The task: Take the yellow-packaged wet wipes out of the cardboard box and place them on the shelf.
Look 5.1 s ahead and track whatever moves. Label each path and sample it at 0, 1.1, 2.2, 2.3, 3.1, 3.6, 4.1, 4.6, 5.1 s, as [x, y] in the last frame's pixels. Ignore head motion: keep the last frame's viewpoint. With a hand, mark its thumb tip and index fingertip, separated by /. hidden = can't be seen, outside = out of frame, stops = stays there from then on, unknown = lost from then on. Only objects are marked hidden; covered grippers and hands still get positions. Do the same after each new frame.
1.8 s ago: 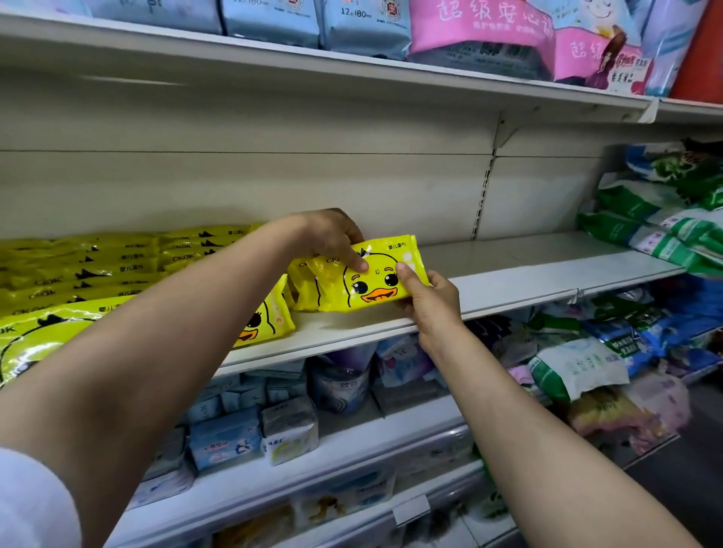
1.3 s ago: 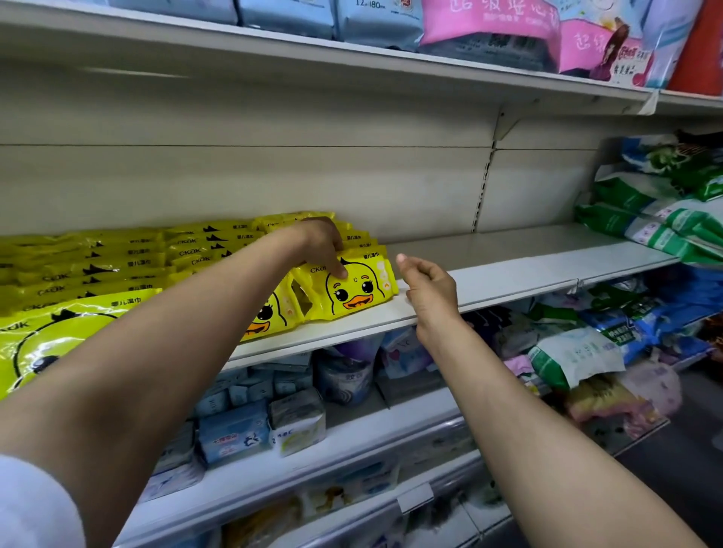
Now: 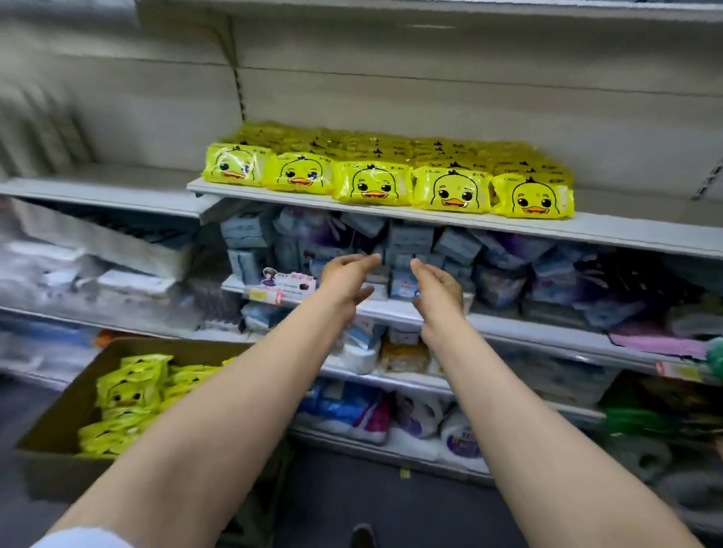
yellow duck wet wipes pack: hidden [81, 369] [115, 391] [118, 392] [139, 372] [165, 370] [176, 368] [211, 356] [330, 356]
yellow duck wet wipes pack: hidden [118, 381] [118, 381] [118, 381] [113, 384] [140, 399] [148, 398] [168, 384] [266, 334]
left hand: [381, 256]/[370, 258] [101, 358]/[101, 370] [113, 395]/[103, 404] [114, 392]/[106, 407] [105, 376]/[94, 390] [128, 385]/[115, 394] [129, 395]/[117, 403] [144, 379]/[125, 404] [253, 358]/[256, 354]
right hand: [410, 259]/[414, 267] [152, 337]/[161, 346] [126, 384]/[147, 383] [127, 387]/[147, 385] [148, 367]/[182, 376] [173, 368]/[207, 379] [185, 366]/[219, 381] [221, 355]/[248, 369] [343, 366]/[360, 357]

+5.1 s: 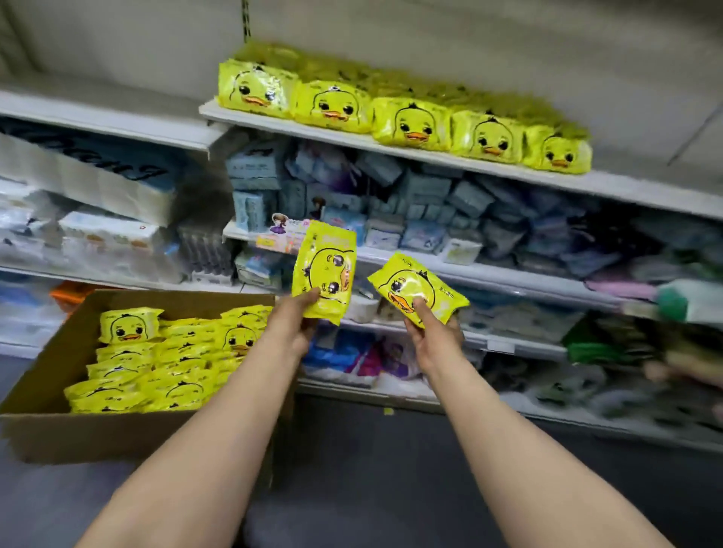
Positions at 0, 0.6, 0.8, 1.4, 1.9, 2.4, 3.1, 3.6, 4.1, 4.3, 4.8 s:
yellow duck wet wipes pack: [416, 290] [619, 224] [658, 200] [698, 135] outside outside [690, 123] [687, 124] [682, 124] [679, 125] [651, 131]
yellow duck wet wipes pack: [325, 271] [510, 191] [554, 167] [621, 112] [673, 96] [642, 114] [605, 125] [607, 125] [604, 123] [631, 107] [631, 107]
left hand: [321, 294]/[320, 291] [517, 207]/[513, 202] [556, 179]/[550, 180] [617, 121]/[610, 119] [670, 106]/[646, 101] [637, 119]/[621, 106] [602, 124]/[592, 110] [594, 127]/[592, 103] [586, 122]/[597, 86] [623, 103]/[612, 85] [647, 131]/[645, 117]
right hand: [414, 302]/[429, 294] [594, 240]/[619, 237] [628, 217]/[655, 214] [668, 153]/[688, 152] outside [710, 142]/[721, 139] [679, 136]/[684, 134] [676, 136]/[686, 132] [672, 136]/[682, 132] [673, 135]/[679, 132] [659, 135]/[657, 133]

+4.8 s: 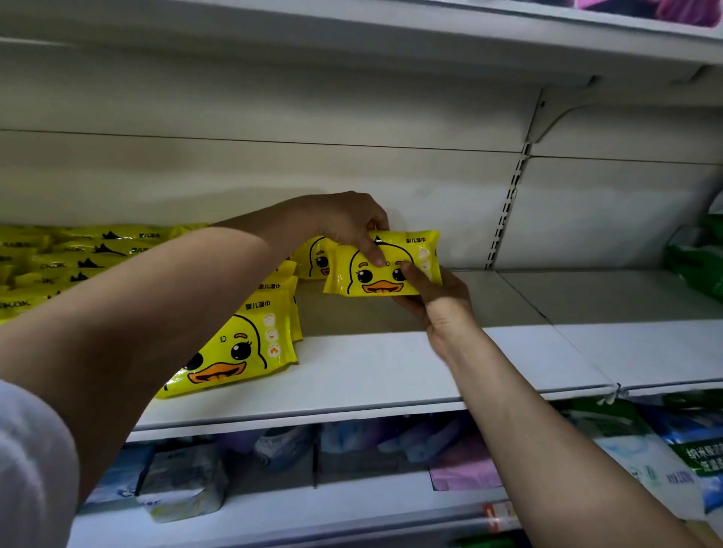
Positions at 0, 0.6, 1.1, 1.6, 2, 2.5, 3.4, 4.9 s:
yellow duck wet wipes pack: [382, 264] [340, 255] [340, 260] [348, 253] stops
left hand: [385, 262]/[383, 237] [342, 255]/[336, 233] [340, 263]/[335, 228] [370, 237]/[348, 202] [361, 249]/[329, 246] [110, 386]/[96, 383] unknown
right hand: [401, 266]/[402, 259] [399, 264]/[405, 259] [401, 264]/[407, 260] [402, 265]/[410, 259] [405, 265]/[400, 261] [206, 358]/[217, 333] unknown

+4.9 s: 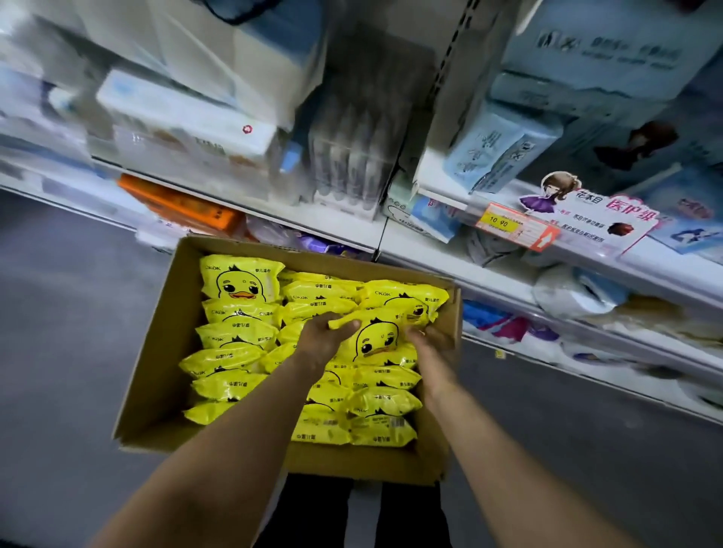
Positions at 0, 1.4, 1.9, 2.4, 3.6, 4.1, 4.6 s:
yellow duck wet wipes pack: [371, 336] [362, 317] [368, 316] [383, 321] outside hidden hidden
yellow duck wet wipes pack: [241, 280] [256, 284] [284, 298] [295, 316] outside outside hidden
left hand: [361, 322]/[348, 323] [263, 278]/[211, 268] [278, 279]/[235, 280] [287, 311]/[268, 319] outside unknown
right hand: [401, 321]/[418, 325] [359, 317]/[402, 323] [366, 317]/[406, 324] [382, 326]/[409, 331] outside unknown

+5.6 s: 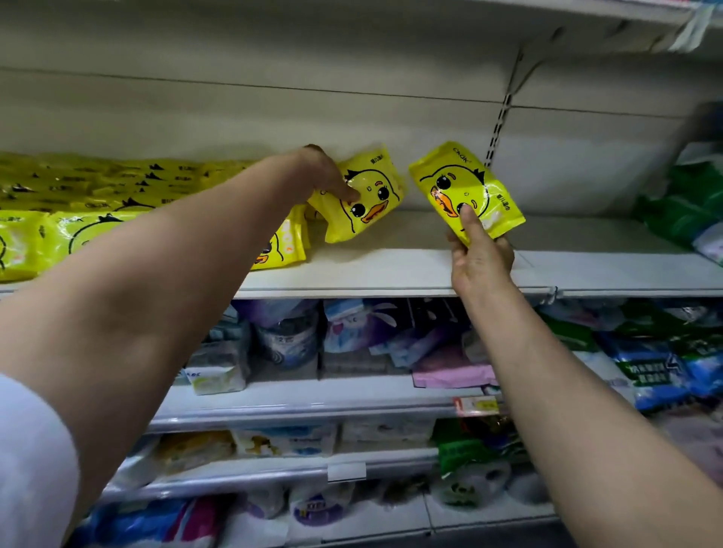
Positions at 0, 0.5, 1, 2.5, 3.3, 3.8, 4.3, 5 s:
yellow duck wet wipes pack: [464, 193] [451, 179] [437, 182] [360, 214] [349, 212] [349, 212] [349, 212] hidden
left hand: [368, 208]/[338, 194] [355, 205]/[343, 177] [347, 203]/[340, 177] [351, 216]/[343, 194] [359, 203]/[338, 168] [308, 165]/[285, 168] outside outside
right hand: [458, 209]/[475, 205] [446, 197]/[463, 193] [436, 198]/[449, 194] [403, 215]/[412, 204] [409, 205]/[419, 199] [346, 173]/[352, 180] [6, 214]/[82, 213] outside

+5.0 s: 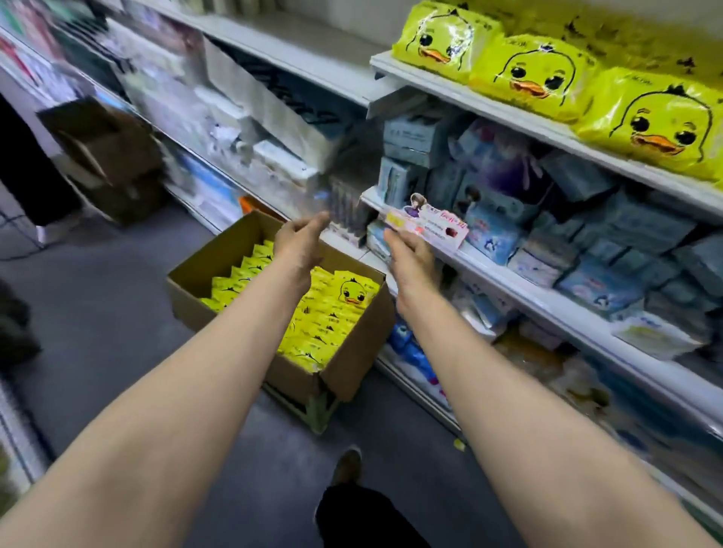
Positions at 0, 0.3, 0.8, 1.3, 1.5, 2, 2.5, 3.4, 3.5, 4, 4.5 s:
yellow duck wet wipes pack: [355, 290] [355, 290] [348, 281] [342, 295] [329, 295] [328, 293] [335, 297] [431, 296] [457, 319] outside outside
yellow duck wet wipes pack: hidden hidden hidden [293, 286] [293, 286] [289, 285] [286, 276] [350, 260] [373, 279] [654, 282] outside
left hand: [330, 214]/[325, 222] [312, 221]/[308, 230] [330, 253]/[326, 264] [285, 259]/[281, 269] [283, 266]/[278, 275] [279, 279]/[279, 282] [281, 274]/[275, 274] [327, 241]/[334, 259] [351, 263]/[359, 277] [624, 309]/[636, 297] outside
right hand: [382, 232]/[391, 234] [349, 236]/[357, 246] [350, 254]/[365, 282] [338, 272]/[356, 290] [335, 283]/[344, 289] [325, 279]/[332, 291] [323, 277]/[336, 295] [410, 290]/[427, 291] [432, 313]/[452, 313] outside outside

